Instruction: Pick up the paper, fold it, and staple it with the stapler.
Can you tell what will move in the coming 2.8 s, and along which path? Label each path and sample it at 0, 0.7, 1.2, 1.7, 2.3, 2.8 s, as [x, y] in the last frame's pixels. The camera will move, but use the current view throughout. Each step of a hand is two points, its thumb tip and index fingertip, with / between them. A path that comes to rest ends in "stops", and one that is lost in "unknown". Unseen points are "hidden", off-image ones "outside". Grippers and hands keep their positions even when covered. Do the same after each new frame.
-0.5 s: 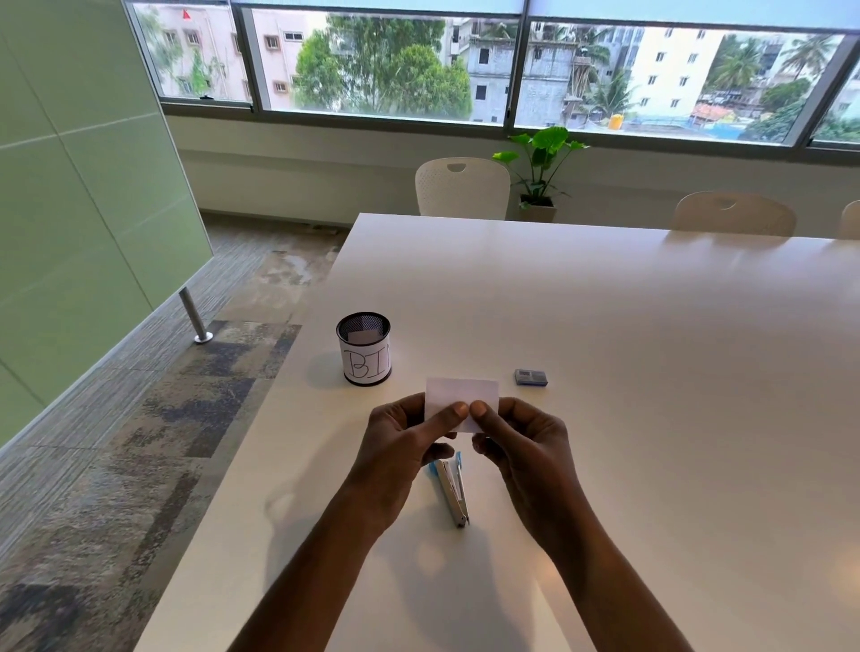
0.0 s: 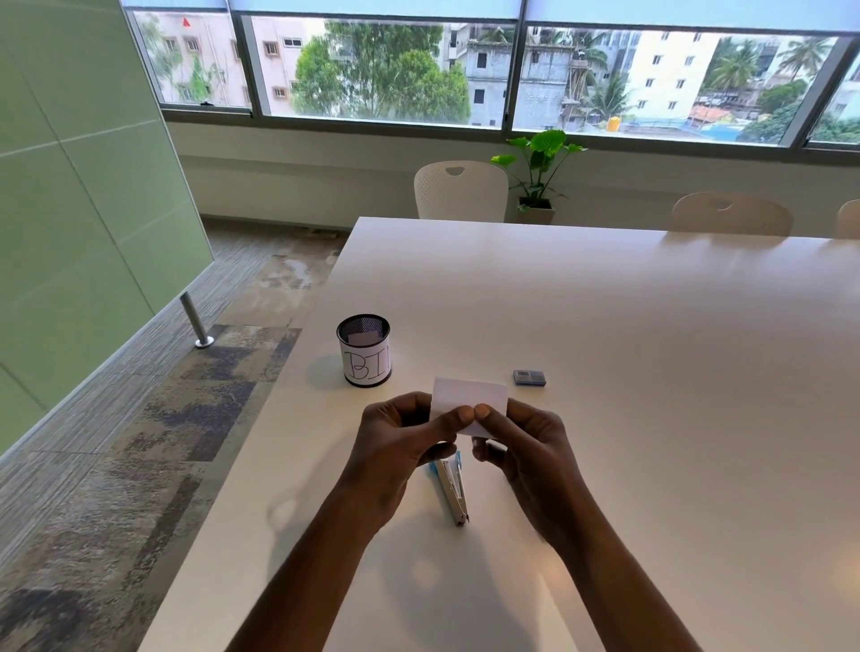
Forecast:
small folded white paper: [470, 403] [465, 381] [466, 396] [461, 370] [378, 301] [358, 329]
left hand: [465, 418]/[456, 400] [470, 400]/[477, 397] [469, 400]/[462, 393] [418, 379]/[427, 389] [411, 414]/[400, 394] [409, 413]/[397, 394]
right hand: [481, 407]/[461, 403] [456, 428]/[465, 398] [492, 399]/[479, 396] [481, 376]/[472, 376] [398, 297]/[397, 282] [370, 322]/[365, 323]

